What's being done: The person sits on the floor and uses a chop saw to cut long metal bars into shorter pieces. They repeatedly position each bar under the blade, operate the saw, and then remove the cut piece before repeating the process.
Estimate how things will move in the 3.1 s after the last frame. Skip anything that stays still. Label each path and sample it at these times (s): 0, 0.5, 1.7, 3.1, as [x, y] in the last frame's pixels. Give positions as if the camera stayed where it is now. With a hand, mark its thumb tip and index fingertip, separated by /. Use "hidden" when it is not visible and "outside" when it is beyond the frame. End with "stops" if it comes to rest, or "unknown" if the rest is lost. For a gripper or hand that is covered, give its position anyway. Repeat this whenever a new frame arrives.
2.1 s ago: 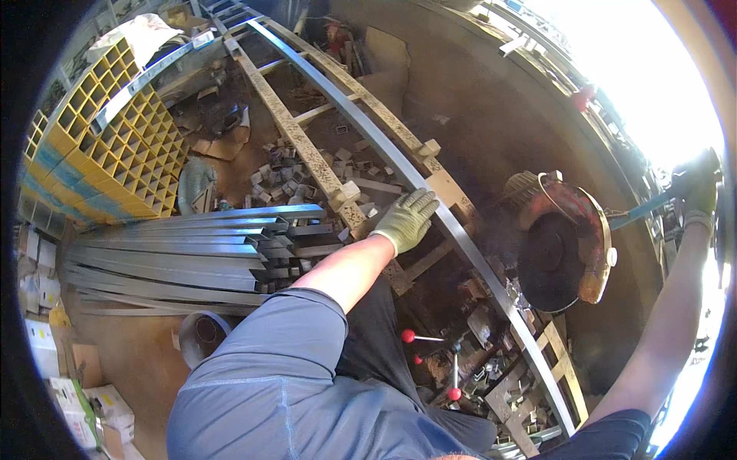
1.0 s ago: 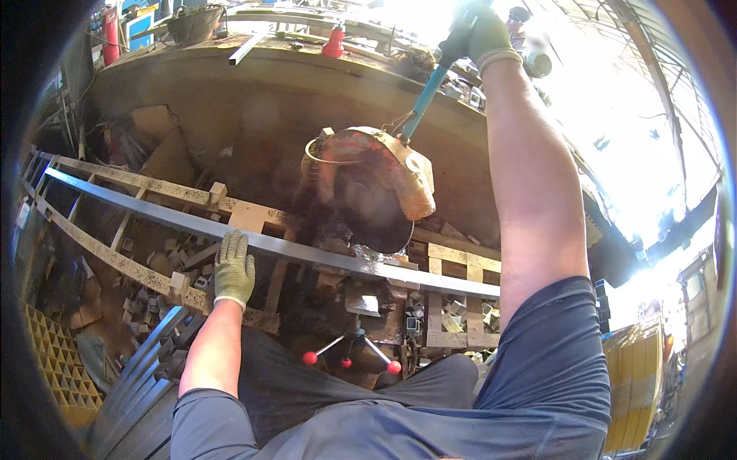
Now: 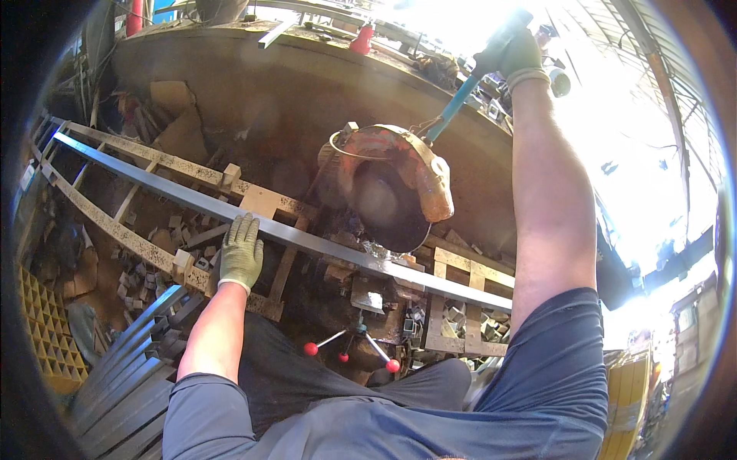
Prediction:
right hand: [488, 32]/[493, 19] [495, 41]/[493, 24] [495, 43]/[495, 28] [492, 44]/[505, 37]

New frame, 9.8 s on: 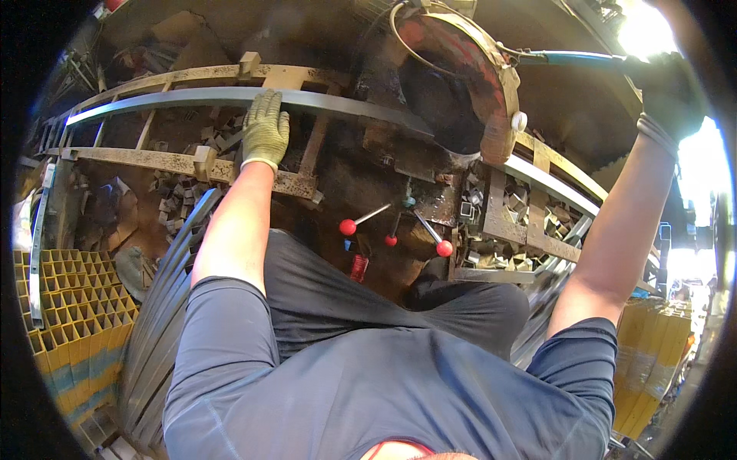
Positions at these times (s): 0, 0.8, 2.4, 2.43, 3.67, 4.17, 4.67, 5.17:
chop saw head with blue handle: [458, 83] [473, 64] [456, 77] [463, 81] [447, 39] [445, 29] [434, 34] [434, 34]
silver square metal bar: [230, 95] hidden [215, 99] [219, 96] [224, 94] [224, 95] [214, 96] [227, 95]

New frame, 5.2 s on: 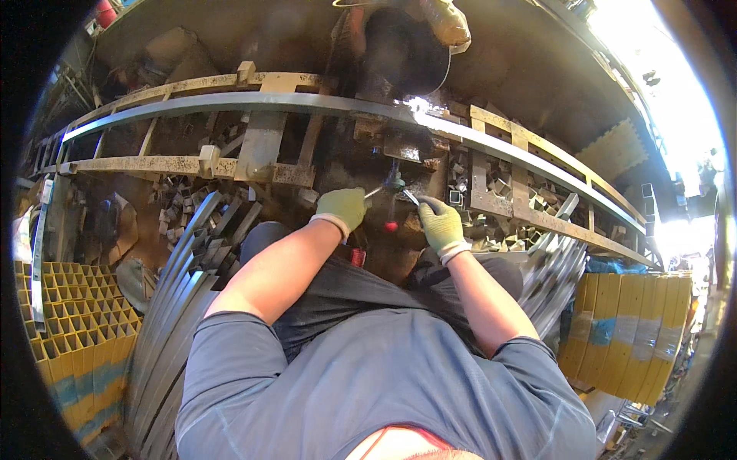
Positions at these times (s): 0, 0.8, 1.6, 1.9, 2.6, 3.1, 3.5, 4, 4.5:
silver square metal bar: [225, 102] [225, 102] [225, 102] [233, 103] [232, 108] [183, 116] [186, 123] [215, 120] [173, 141]
left hand: [369, 206]/[356, 205] [367, 224]/[365, 221] [357, 160]/[363, 169] [295, 97]/[297, 104] [295, 103]/[294, 109] [308, 106]/[311, 112] [214, 119]/[216, 120] [184, 117]/[197, 105] [144, 150]/[158, 109]
right hand: [419, 204]/[418, 198] [411, 210]/[415, 212] [399, 201]/[396, 195] [400, 201]/[397, 195] [408, 207]/[419, 186] [374, 135]/[368, 104] [369, 153]/[364, 124] [371, 150]/[371, 119] [385, 162]/[390, 125]

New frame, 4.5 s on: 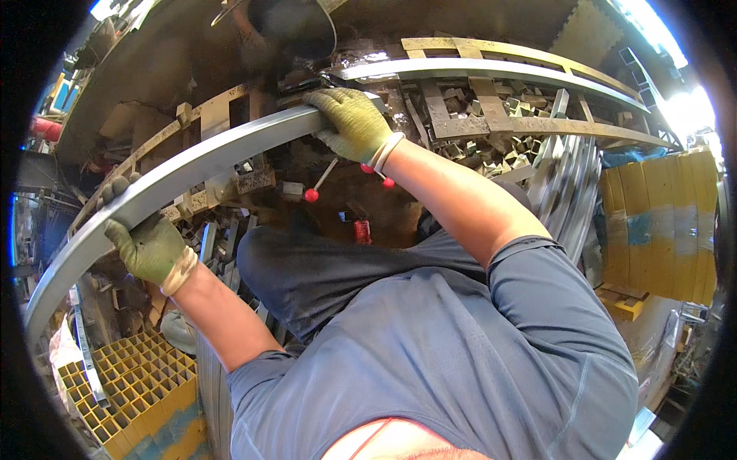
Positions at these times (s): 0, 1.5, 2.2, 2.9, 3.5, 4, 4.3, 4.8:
silver square metal bar: [132, 207] [214, 396] [225, 398] [214, 372] [218, 408] [226, 407] [225, 416] [245, 430]
left hand: [105, 230]/[105, 195] [220, 362]/[195, 345] [217, 375]/[215, 367] [210, 331]/[212, 326] [221, 348]/[222, 338] [218, 373]/[219, 366] [212, 376]/[213, 370] [237, 392]/[237, 387]
right hand: [320, 132]/[305, 98] [312, 103]/[277, 96] [256, 247]/[228, 251] [243, 230]/[222, 217] [248, 323]/[213, 315] [275, 285]/[242, 278] [266, 243]/[233, 233] [261, 283]/[231, 279]

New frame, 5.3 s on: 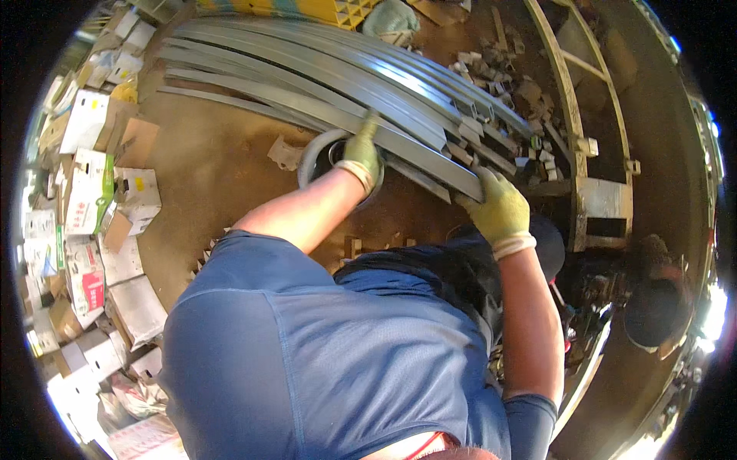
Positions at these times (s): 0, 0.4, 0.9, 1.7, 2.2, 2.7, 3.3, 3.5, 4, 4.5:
silver square metal bar: [585, 377] [585, 377] [585, 377] [585, 377] [585, 377] [585, 377] [585, 377] [585, 377] [603, 417] [608, 419]
round gray bucket: [336, 166] [336, 166] [336, 166] [330, 178] [326, 175] [350, 187] hidden hidden hidden hidden
left hand: [371, 112]/[375, 126] [371, 106]/[371, 119] [345, 137]/[346, 120] [294, 153]/[292, 151] [301, 140]/[293, 144] [413, 98]/[418, 86] [600, 328]/[611, 340] [586, 361]/[594, 368] [581, 363]/[590, 357] [580, 386]/[581, 374]
right hand: [462, 197]/[478, 172] [517, 222]/[527, 204] [547, 247]/[554, 232] [553, 274]/[558, 261] [551, 267]/[558, 254] [575, 346]/[583, 336] [566, 385]/[567, 377] [566, 394]/[564, 385] [567, 397]/[568, 387] [565, 417]/[570, 403]

